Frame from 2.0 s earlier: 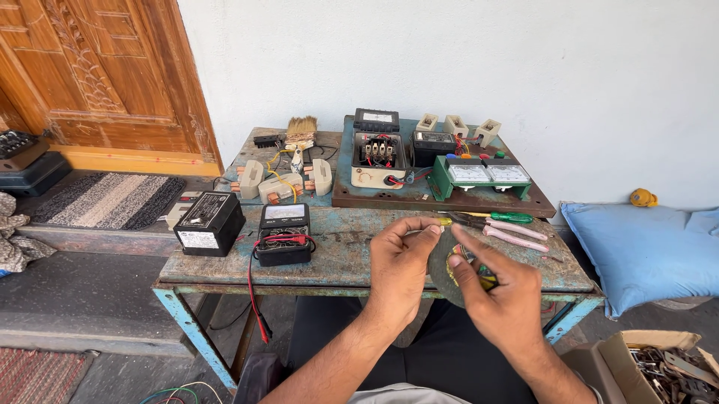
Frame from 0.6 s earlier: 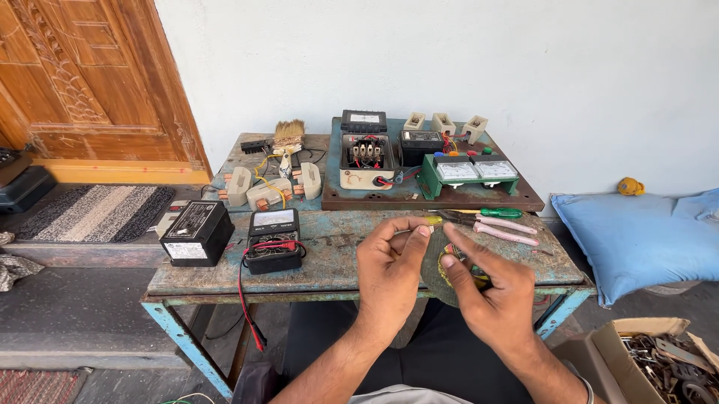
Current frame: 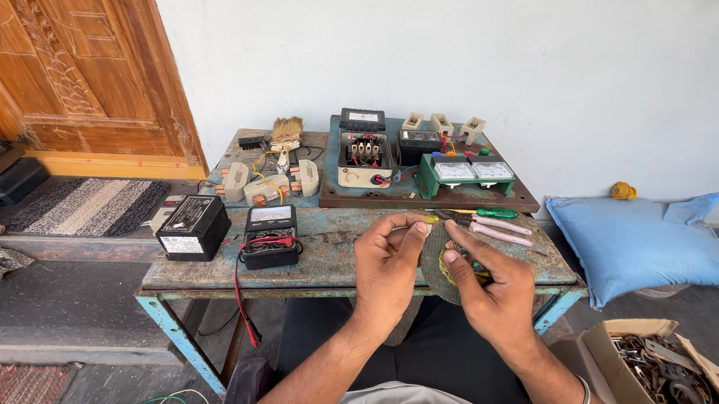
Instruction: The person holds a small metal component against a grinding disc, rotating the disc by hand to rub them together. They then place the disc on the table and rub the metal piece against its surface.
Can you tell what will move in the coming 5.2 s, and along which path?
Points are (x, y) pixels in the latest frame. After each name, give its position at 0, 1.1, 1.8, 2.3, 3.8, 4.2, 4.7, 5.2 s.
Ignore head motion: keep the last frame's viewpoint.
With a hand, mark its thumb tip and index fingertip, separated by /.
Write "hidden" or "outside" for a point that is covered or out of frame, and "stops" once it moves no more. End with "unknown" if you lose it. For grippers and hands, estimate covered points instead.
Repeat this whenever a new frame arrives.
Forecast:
dark green grinding disc: (457, 265) (459, 261) (455, 271) (463, 262) (481, 255) (474, 275) (477, 257) (464, 270)
small metal contact piece: (428, 228) (432, 225) (434, 229) (434, 227) (439, 243) (439, 241) (437, 240) (433, 237)
left hand: (422, 226)/(428, 221) (425, 228)/(432, 223) (426, 230)/(433, 225) (427, 231)/(434, 226) (436, 236)/(445, 235) (436, 237)/(444, 236) (432, 233)/(441, 230) (428, 230)/(436, 227)
right hand: (449, 256)/(453, 224) (452, 252)/(457, 219) (445, 264)/(447, 232) (456, 251)/(463, 218) (474, 247)/(471, 216) (461, 269)/(453, 239) (468, 247)/(471, 215) (454, 270)/(449, 236)

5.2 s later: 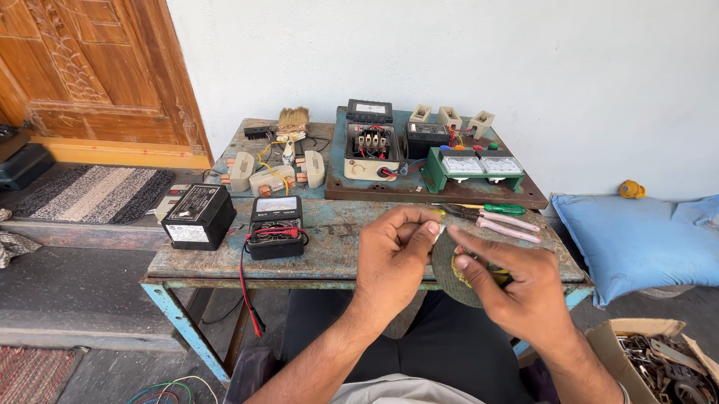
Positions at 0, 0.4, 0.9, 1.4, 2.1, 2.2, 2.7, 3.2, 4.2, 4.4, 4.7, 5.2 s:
dark green grinding disc: (470, 265) (484, 254) (477, 256) (478, 251) (485, 251) (483, 250) (475, 255) (480, 248) (482, 247) (476, 255) (476, 256) (483, 248)
right hand: (460, 264)/(456, 231) (477, 244)/(483, 210) (470, 247)/(478, 213) (472, 241)/(482, 209) (479, 240)/(493, 208) (476, 241)/(488, 209) (466, 244)/(476, 213) (476, 238)/(487, 207) (477, 236)/(488, 205) (469, 245)/(479, 210) (468, 246)/(480, 213) (477, 236)/(489, 206)

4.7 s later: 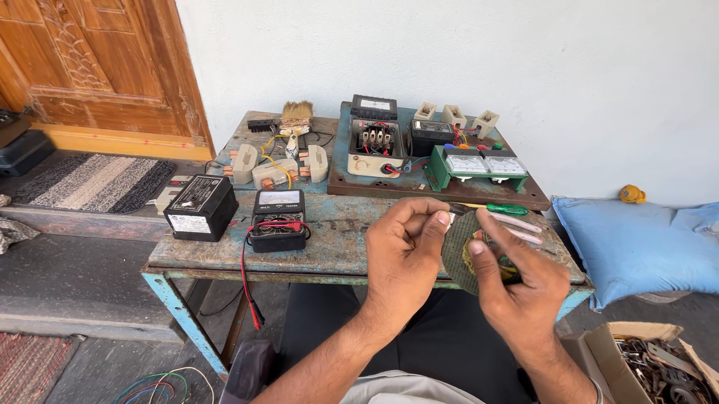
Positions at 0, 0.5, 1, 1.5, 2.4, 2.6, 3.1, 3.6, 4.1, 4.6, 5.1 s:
dark green grinding disc: (481, 254) (489, 246) (489, 251) (478, 259) (481, 265) (502, 240) (493, 252) (483, 254) (475, 261) (487, 245) (527, 235)
small metal contact piece: (451, 219) (455, 218) (454, 221) (451, 221) (455, 224) (461, 235) (455, 234) (452, 222) (447, 221) (452, 219) (446, 220)
left hand: (443, 217)/(448, 211) (448, 220)/(453, 214) (449, 220)/(454, 214) (445, 222)/(449, 215) (447, 223)/(453, 218) (457, 229)/(463, 225) (451, 226)/(459, 221) (446, 221)/(451, 216) (442, 217)/(447, 211) (445, 219)/(453, 214) (438, 216)/(446, 199)
right hand: (474, 243)/(486, 211) (483, 234)/(496, 204) (481, 238)/(492, 207) (472, 251)/(479, 217) (474, 255)/(484, 220) (499, 229)/(511, 198) (487, 240)/(496, 210) (480, 240)/(488, 208) (468, 251)/(477, 219) (484, 233)/(495, 206) (540, 234)/(566, 199)

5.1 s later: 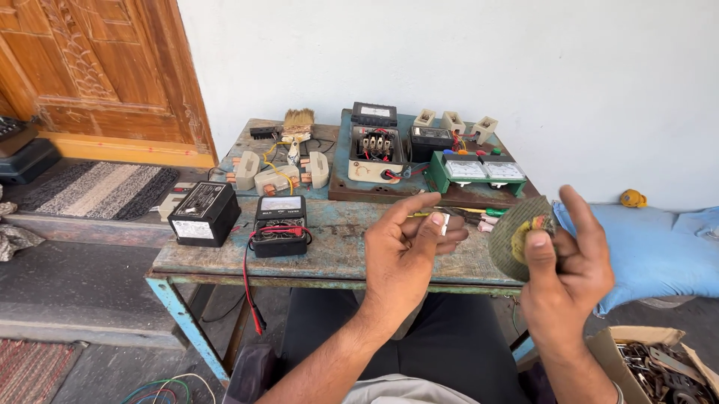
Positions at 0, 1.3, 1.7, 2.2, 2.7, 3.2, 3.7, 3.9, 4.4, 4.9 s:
dark green grinding disc: (525, 238) (484, 249) (483, 253) (498, 251) (512, 237) (499, 243) (498, 245) (503, 244) (491, 248) (496, 238)
small metal contact piece: (445, 223) (445, 228) (446, 228) (463, 234) (460, 227) (459, 226) (456, 232) (460, 239) (452, 229) (457, 230)
left hand: (437, 219)/(445, 203) (434, 227)/(441, 222) (436, 228)/(444, 226) (459, 236)/(465, 231) (448, 225)/(457, 228) (450, 224)/(461, 230) (449, 228)/(453, 239) (454, 232)/(460, 240) (447, 223)/(454, 232) (449, 227)/(456, 236)
right hand: (538, 237)/(563, 202) (481, 238)/(504, 221) (482, 241)/(509, 224) (497, 242)/(523, 220) (515, 228)/(545, 189) (495, 236)/(520, 195) (491, 240)/(506, 196) (499, 235)/(515, 192) (484, 244)/(501, 198) (494, 230)/(518, 191)

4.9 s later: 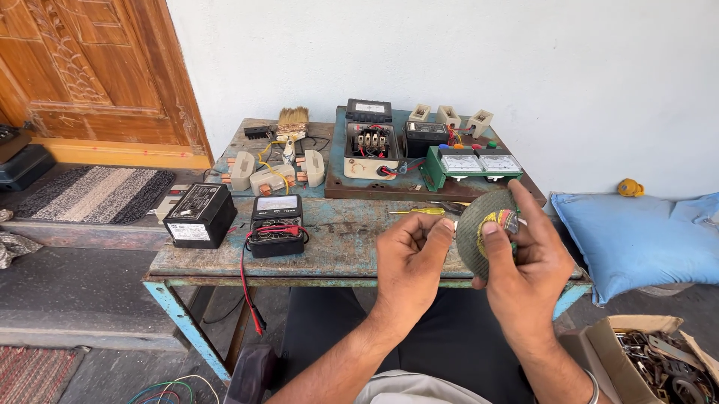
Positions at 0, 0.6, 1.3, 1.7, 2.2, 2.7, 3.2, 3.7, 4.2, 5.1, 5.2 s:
dark green grinding disc: (493, 233) (495, 240) (499, 238) (496, 249) (497, 240) (483, 257) (478, 246) (470, 251) (465, 254) (476, 243) (476, 249)
small metal contact piece: (454, 227) (453, 218) (456, 231) (453, 243) (455, 232) (450, 225) (448, 214) (450, 211) (454, 209) (449, 213) (449, 216)
left hand: (446, 224)/(453, 233) (441, 219)/(445, 223) (449, 227)/(449, 234) (449, 234)/(447, 243) (447, 225)/(451, 232) (442, 220)/(446, 226) (435, 215)/(443, 221) stops
right hand: (491, 226)/(514, 186) (496, 232)/(520, 187) (493, 235)/(507, 190) (489, 246)/(495, 200) (492, 233)/(505, 188) (475, 253)/(488, 205) (472, 241)/(487, 198) (465, 247)/(481, 204) (456, 249)/(472, 204) (476, 239)/(491, 200) (473, 244)/(488, 201)

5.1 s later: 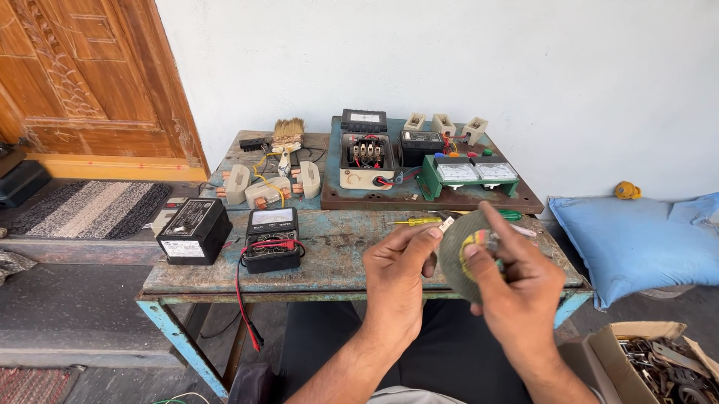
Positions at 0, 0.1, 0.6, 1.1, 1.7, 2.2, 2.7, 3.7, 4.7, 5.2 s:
dark green grinding disc: (474, 255) (474, 261) (488, 255) (469, 261) (462, 271) (464, 267) (456, 277) (463, 271) stops
right hand: (473, 251)/(488, 210) (471, 255)/(485, 212) (489, 253)/(518, 209) (468, 257)/(484, 230) (460, 267)/(475, 238) (463, 265)/(479, 236) (450, 274)/(461, 245) (463, 269)/(479, 240) (458, 272)/(471, 244) (466, 268)/(481, 240)

